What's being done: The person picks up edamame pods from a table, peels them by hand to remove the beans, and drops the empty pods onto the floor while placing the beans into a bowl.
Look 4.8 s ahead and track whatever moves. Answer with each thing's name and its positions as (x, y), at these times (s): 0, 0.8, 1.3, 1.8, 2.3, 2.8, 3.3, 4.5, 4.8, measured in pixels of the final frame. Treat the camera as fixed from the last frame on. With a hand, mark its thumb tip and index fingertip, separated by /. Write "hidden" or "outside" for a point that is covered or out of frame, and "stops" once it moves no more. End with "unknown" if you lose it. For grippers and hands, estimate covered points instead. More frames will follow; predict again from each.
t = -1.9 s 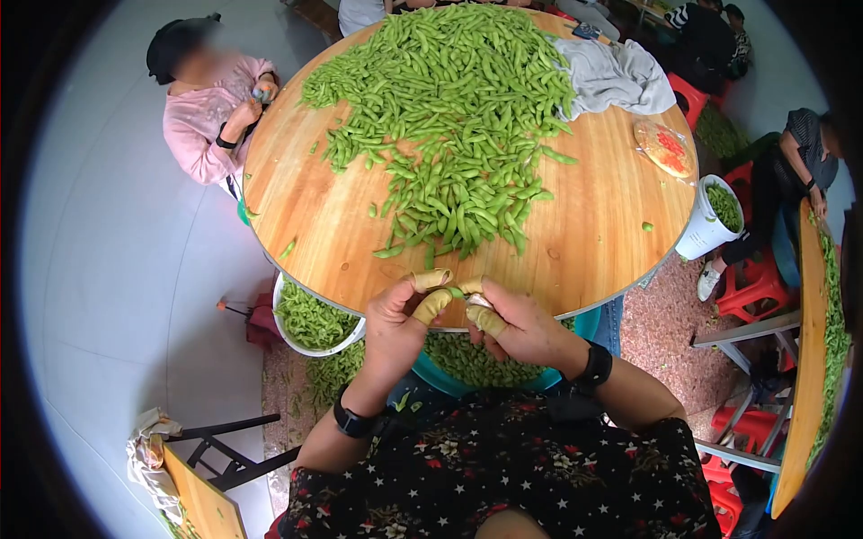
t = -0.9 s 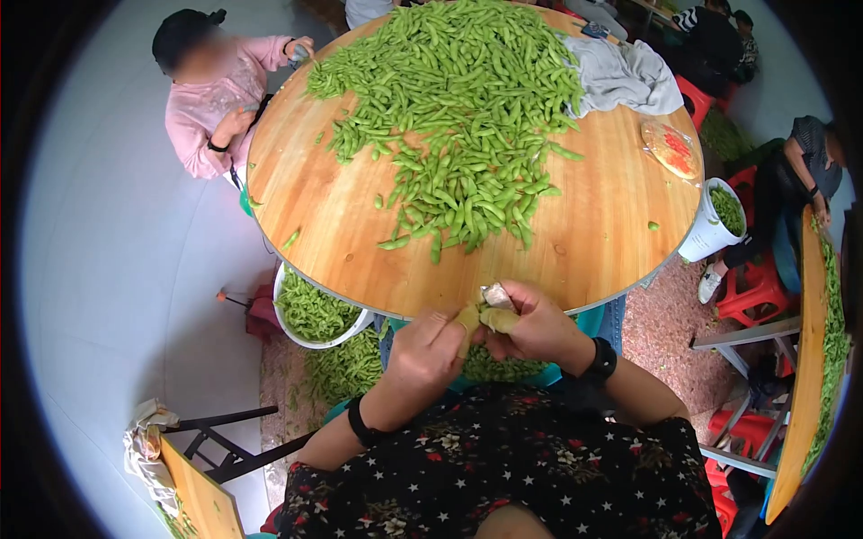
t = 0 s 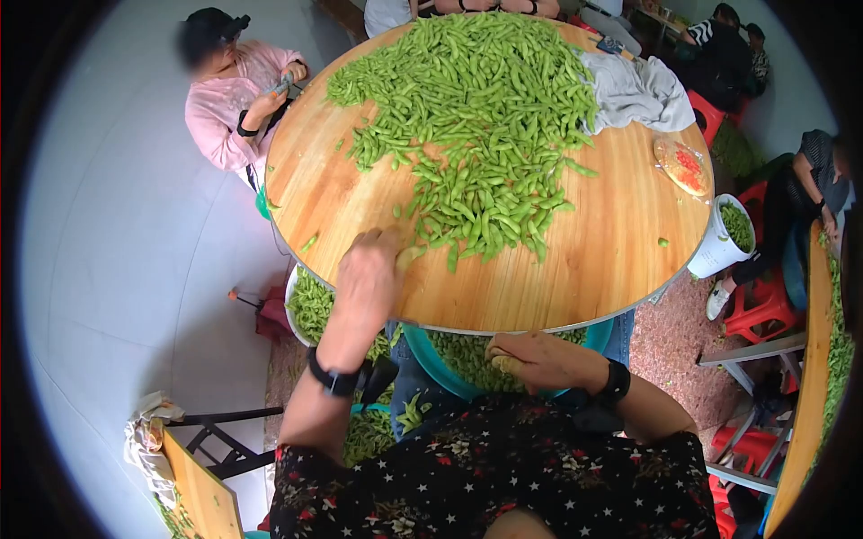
green edamame pod: hidden (483, 294) (488, 322) (496, 319) hidden hidden hidden hidden hidden
green edamame pod: (414, 253) (414, 253) (414, 253) (414, 253) (414, 253) (412, 259) (489, 291) (484, 316) (485, 323)
left hand: (409, 256)/(394, 248) (472, 297)/(473, 281) (470, 329)/(469, 310) (484, 336)/(488, 323) (399, 322)/(397, 310) (410, 268)/(402, 260) (477, 306)/(487, 281) (465, 319)/(472, 321) (471, 327)/(481, 321)
right hand: (499, 362)/(505, 366) (498, 310)/(489, 305) (505, 324)/(498, 318) (501, 324)/(493, 333) (482, 259)/(479, 251) (470, 258)/(476, 250) (506, 310)/(495, 314) (499, 326)/(490, 331) (495, 333)/(501, 309)

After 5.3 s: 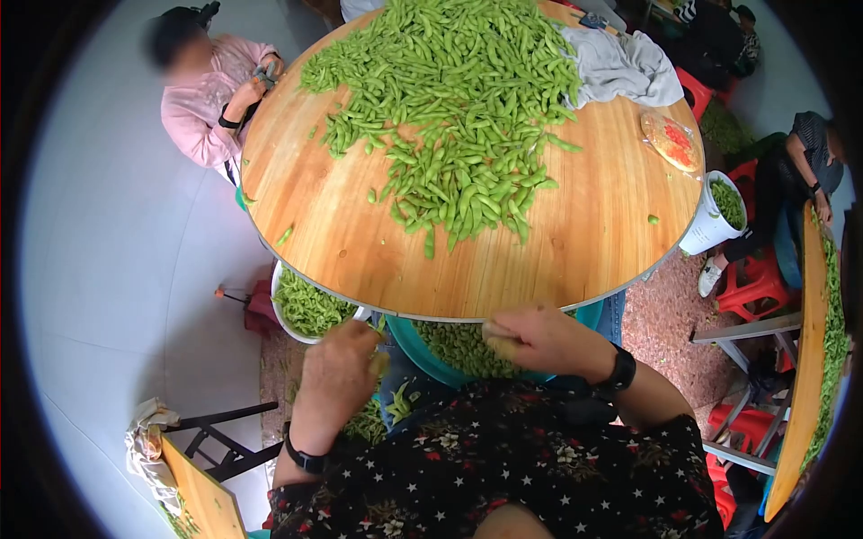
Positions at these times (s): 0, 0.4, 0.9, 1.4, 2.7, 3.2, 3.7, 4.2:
green edamame pod: hidden hidden (470, 275) (473, 286) (470, 303) hidden hidden hidden
short green edamame pod: hidden hidden (414, 249) (414, 249) (414, 249) (414, 249) (448, 271) (467, 295)
left hand: (384, 358)/(387, 350) (417, 252)/(431, 239) (450, 286)/(457, 266) (461, 298)/(472, 268) (455, 313)/(447, 278) (387, 342)/(383, 333) (439, 280)/(444, 263) (453, 299)/(453, 286)
right hand: (496, 336)/(497, 326) (488, 323)/(489, 333) (482, 284)/(469, 276) (486, 293)/(469, 283) (491, 289)/(497, 276) (482, 346)/(488, 339) (485, 307)/(468, 299) (485, 316)/(479, 304)

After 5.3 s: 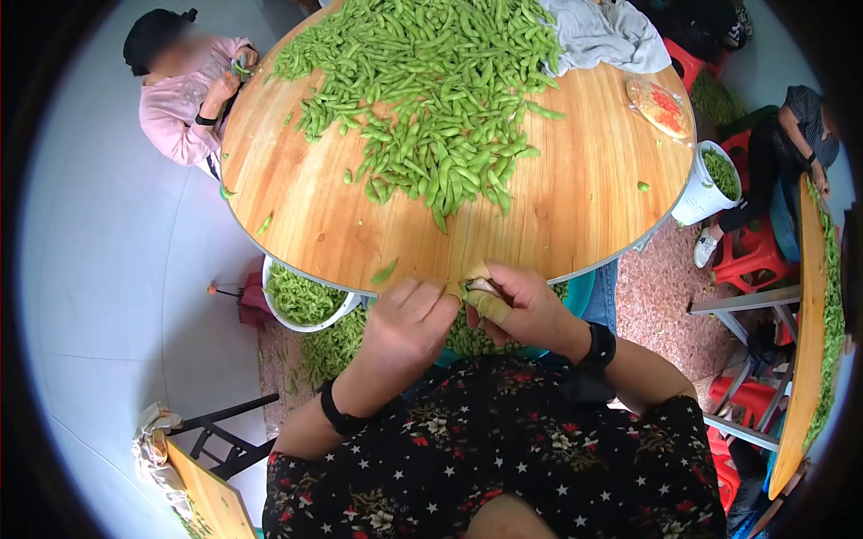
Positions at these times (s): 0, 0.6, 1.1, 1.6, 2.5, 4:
green edamame pod: (384, 272) (384, 272) (441, 270) (450, 264) (463, 296) hidden
left hand: (442, 309)/(447, 304) (364, 335)/(359, 320) (430, 278)/(433, 256) (437, 276)/(433, 261) (442, 324)/(450, 312) (394, 114)/(394, 106)
right hand: (471, 297)/(468, 303) (489, 340)/(496, 334) (474, 289)/(462, 296) (471, 280)/(458, 268) (468, 304)/(460, 297) (505, 222)/(491, 216)

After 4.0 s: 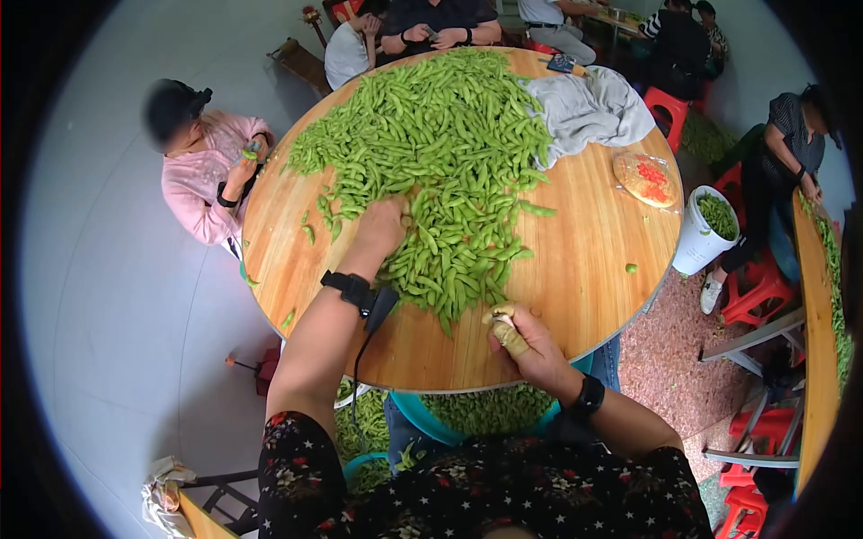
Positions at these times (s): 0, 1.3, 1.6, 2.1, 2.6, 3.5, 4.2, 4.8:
long green edamame pod: hidden (467, 341) (466, 349) (465, 386) (462, 381) (477, 392) hidden hidden
left hand: (402, 220)/(401, 212) (450, 363)/(451, 344) (447, 371)/(458, 340) (449, 407)/(461, 378) (450, 393)/(454, 383) (458, 407)/(459, 401) (384, 410)/(375, 404) (400, 268)/(397, 264)
right hand: (499, 328)/(488, 322) (482, 352)/(463, 337) (481, 366)/(464, 352) (476, 393)/(461, 393) (470, 390)/(462, 396) (496, 386)/(491, 377) (488, 430)/(486, 422) (483, 409)/(472, 402)

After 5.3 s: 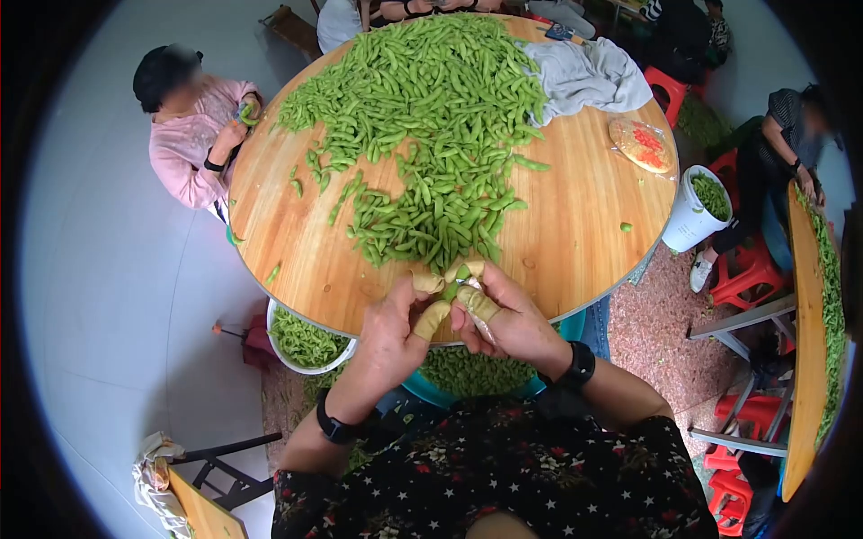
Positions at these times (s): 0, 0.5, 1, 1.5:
plump green edamame pod: (456, 282) (459, 289) (460, 318) (461, 325)
left hand: (438, 310)/(435, 291) (440, 315)/(450, 281) (436, 328)/(454, 307) (451, 345)/(452, 326)
right hand: (463, 291)/(448, 280) (474, 309)/(454, 292) (479, 320)/(465, 320) (474, 334)/(467, 341)

